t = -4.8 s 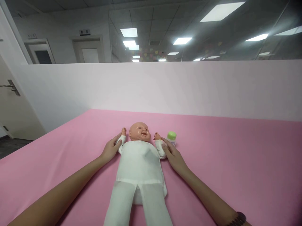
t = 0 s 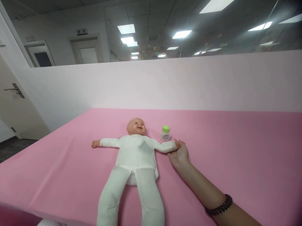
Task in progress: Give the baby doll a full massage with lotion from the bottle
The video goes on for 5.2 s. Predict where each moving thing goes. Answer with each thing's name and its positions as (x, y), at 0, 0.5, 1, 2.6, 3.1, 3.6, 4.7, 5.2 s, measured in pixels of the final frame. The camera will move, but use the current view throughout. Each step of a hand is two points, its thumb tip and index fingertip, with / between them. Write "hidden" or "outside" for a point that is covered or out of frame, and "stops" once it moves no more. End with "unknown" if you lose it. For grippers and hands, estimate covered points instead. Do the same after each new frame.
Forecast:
right hand: (176, 141)/(176, 140) (173, 138)/(179, 136) (153, 145)/(153, 136) (174, 143)/(175, 139) (174, 136)/(177, 132) (152, 148)/(152, 137) (172, 136)/(173, 133) (175, 140)/(176, 136)

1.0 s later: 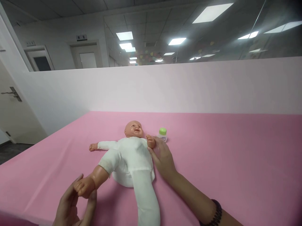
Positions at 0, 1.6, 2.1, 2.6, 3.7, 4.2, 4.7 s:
right hand: (150, 147)/(150, 138) (171, 145)/(172, 141) (171, 138)/(174, 134) (150, 150)/(149, 139) (169, 138)/(170, 135) (172, 142)/(173, 139) (153, 147)/(155, 135)

